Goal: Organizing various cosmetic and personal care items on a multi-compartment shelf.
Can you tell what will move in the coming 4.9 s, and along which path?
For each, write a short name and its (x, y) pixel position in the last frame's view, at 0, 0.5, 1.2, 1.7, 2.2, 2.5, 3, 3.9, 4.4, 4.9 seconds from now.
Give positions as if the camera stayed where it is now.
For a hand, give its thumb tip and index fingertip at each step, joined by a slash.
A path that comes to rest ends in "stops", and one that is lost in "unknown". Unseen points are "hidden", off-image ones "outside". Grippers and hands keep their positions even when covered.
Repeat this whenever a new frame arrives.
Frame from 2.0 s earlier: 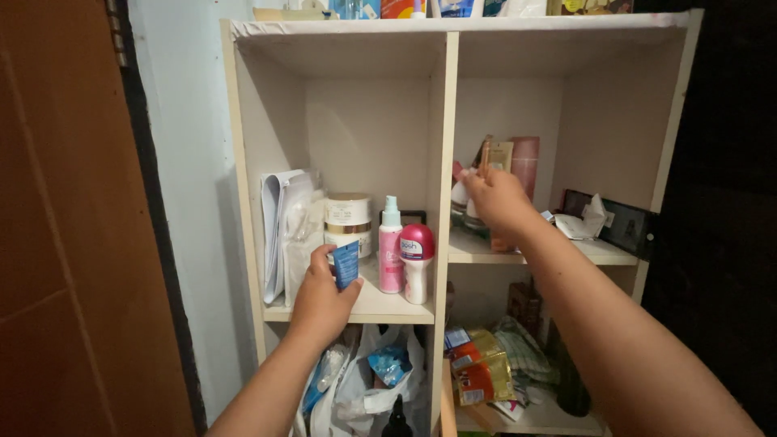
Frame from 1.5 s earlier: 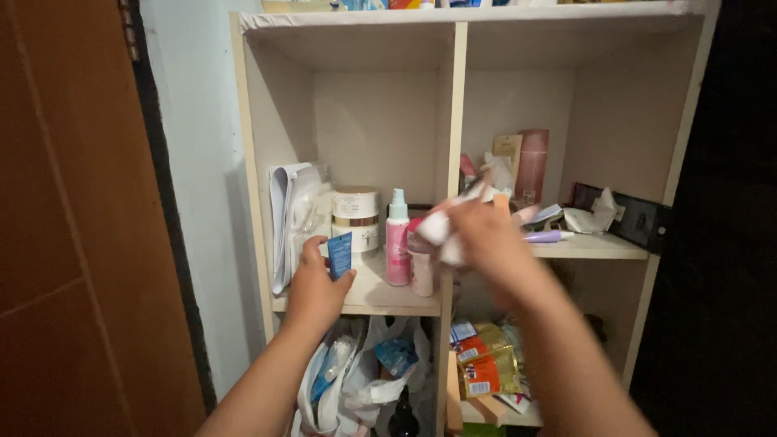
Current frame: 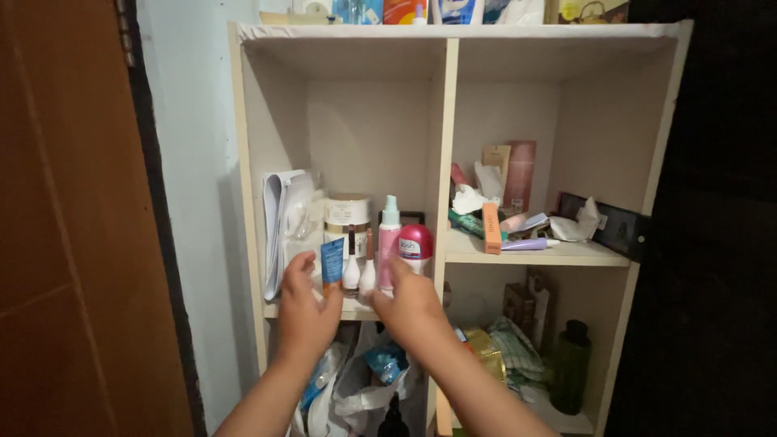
slim peach cosmetic box: (492, 227) (517, 275) (546, 328) (526, 363) (527, 362) (530, 374) (535, 401) (486, 370) (458, 358) (449, 353)
left hand: (336, 285)/(308, 251) (436, 268)/(426, 234) (466, 293)/(462, 283) (472, 311)/(476, 301) (466, 311)/(471, 296) (459, 315)/(464, 297) (469, 328)/(469, 298) outside/(455, 429) (441, 411)/(443, 407) (439, 406)/(442, 383)
right hand: (371, 292)/(390, 254) (472, 242)/(485, 228) (552, 343)/(557, 337) (526, 378)/(531, 368) (505, 392)/(518, 382) (504, 394)/(526, 379) (495, 412)/(514, 395) (493, 371)/(468, 375) (453, 368)/(448, 350) (457, 375)/(443, 354)

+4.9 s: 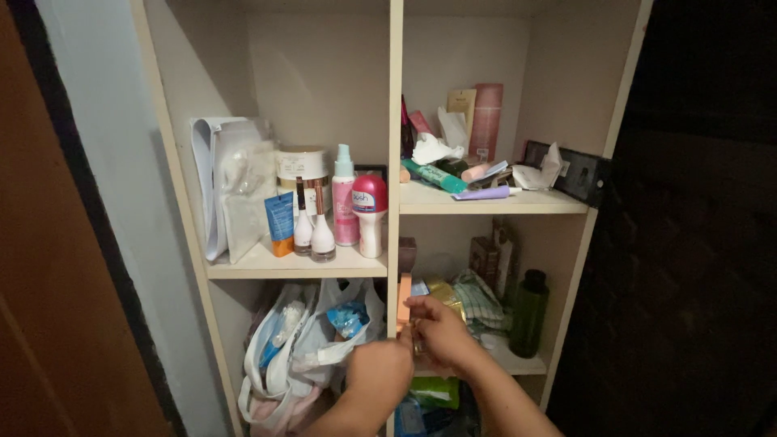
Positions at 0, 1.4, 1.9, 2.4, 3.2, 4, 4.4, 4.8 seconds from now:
teal green tube: (435, 176) (433, 156) (486, 275) hidden hidden hidden hidden (396, 319)
slim lavender tube: (484, 193) (484, 193) (484, 193) (484, 193) (466, 203) (474, 183) (489, 140) (460, 309)
left hand: (400, 352)/(404, 332) (430, 288)/(428, 282) (406, 265)/(410, 250) (411, 277)/(414, 262) (417, 288)/(412, 276) (417, 292)/(411, 279) (416, 294)/(410, 280) (409, 285)/(412, 280)
right hand: (419, 324)/(406, 304) (447, 160)/(456, 151) (517, 271)/(527, 253) (424, 325)/(423, 308) (481, 208)/(464, 180) (473, 200)/(471, 180) (495, 153)/(498, 137) (465, 316)/(457, 301)

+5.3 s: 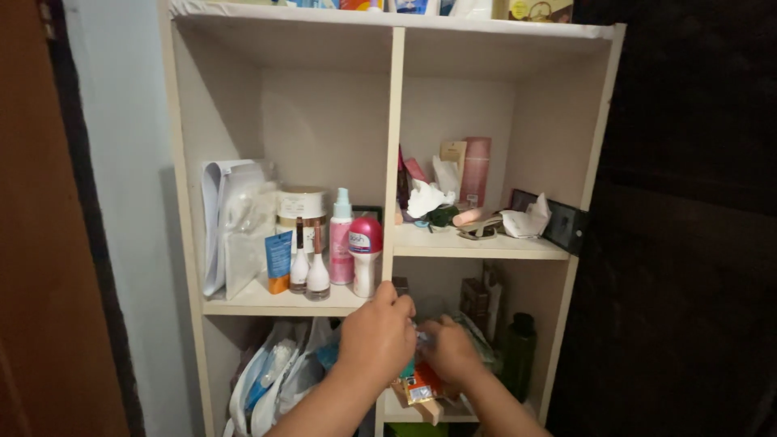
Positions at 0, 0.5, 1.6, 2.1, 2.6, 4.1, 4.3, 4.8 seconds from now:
crumpled white wrapper: (527, 220) (527, 220) hidden (468, 208) (436, 317) hidden hidden hidden
flattened gold tube: (481, 227) (481, 227) (481, 227) (481, 227) (481, 227) (481, 227) (481, 227) (454, 225)
crumpled white tissue: (426, 198) (426, 198) (426, 198) (413, 184) (417, 184) stops
left hand: (408, 321)/(408, 316) (396, 327)/(403, 322) (443, 299)/(440, 297) (448, 219)/(450, 203) (438, 215)/(440, 198) (430, 219)/(442, 211) (429, 219)/(442, 210) (432, 217)/(437, 202)
right hand: (420, 349)/(422, 330) (426, 366)/(433, 332) (519, 238)/(521, 237) (498, 238)/(494, 232) (436, 362)/(439, 326) (434, 363)/(430, 339) (443, 351)/(429, 321) (439, 225)/(455, 209)

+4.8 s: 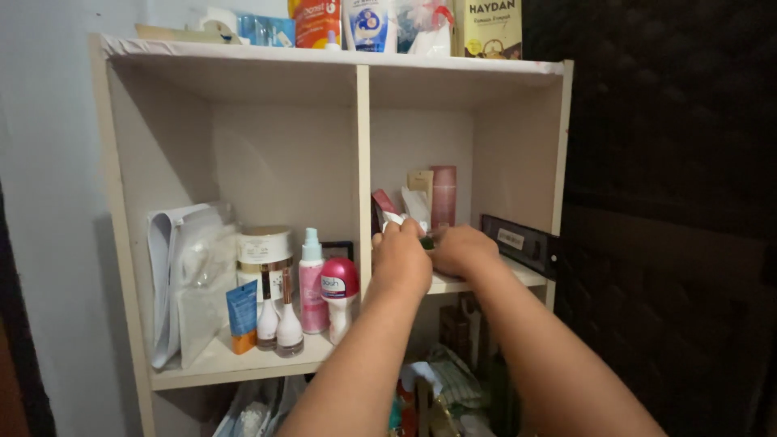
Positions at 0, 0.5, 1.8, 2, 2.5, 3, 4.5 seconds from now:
flattened gold tube: (437, 252) hidden hidden hidden (416, 368) (415, 376) (415, 376)
flat black package: (518, 244) (518, 244) (518, 244) (518, 244) (518, 244) (518, 244) (469, 213)
left hand: (414, 247)/(417, 231) (412, 245)/(419, 236) (410, 248)/(419, 236) (410, 250)/(419, 237) (413, 246)/(422, 238) (409, 246)/(415, 234) (426, 246)/(415, 207)
right hand: (421, 254)/(434, 235) (459, 250)/(461, 240) (398, 371)/(403, 361) (387, 372)/(397, 351) (407, 385)/(416, 357) (493, 254)/(504, 233) (499, 207)/(497, 201)

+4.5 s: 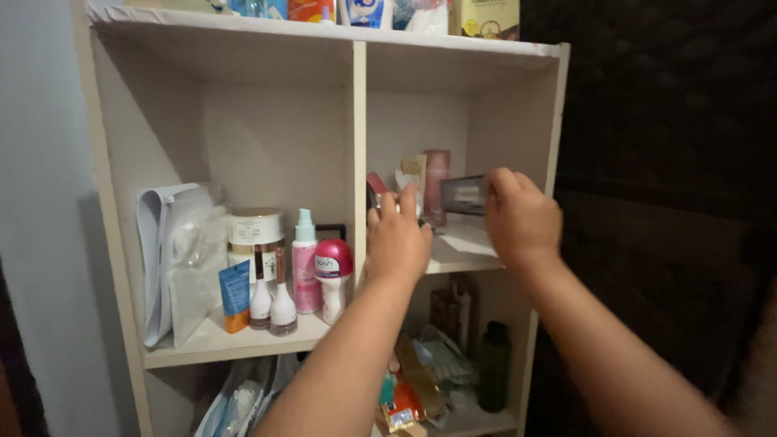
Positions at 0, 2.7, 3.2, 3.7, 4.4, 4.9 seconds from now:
flat black package: (467, 195) hidden (458, 300) (484, 225) (500, 268) (473, 219)
right hand: (495, 191)/(494, 184) (415, 253)/(412, 234) (463, 211)/(459, 213) (505, 293)/(495, 281) (471, 284)/(468, 286) (484, 306)/(476, 308)

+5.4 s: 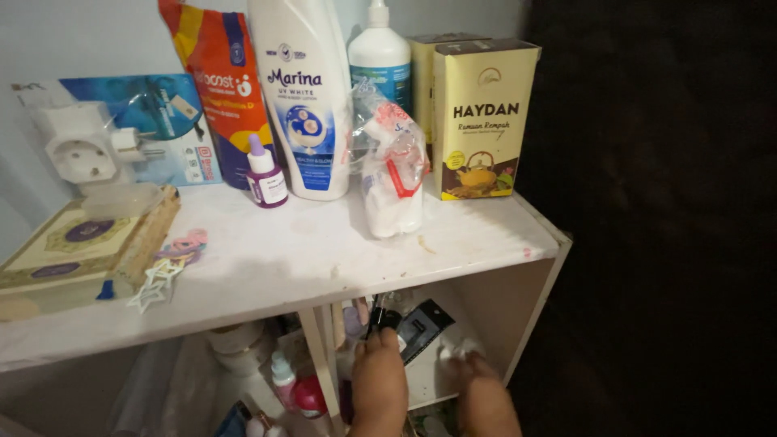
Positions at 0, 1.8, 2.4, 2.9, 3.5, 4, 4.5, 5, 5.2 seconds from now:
flat black package: (420, 330) hidden outside (378, 416) (385, 349) (380, 334) (385, 322) (388, 315) (388, 314)
white cleaning wipe: hidden (399, 390) (358, 369) (450, 365) (406, 395) (430, 374) (435, 356) (460, 346) (424, 380)

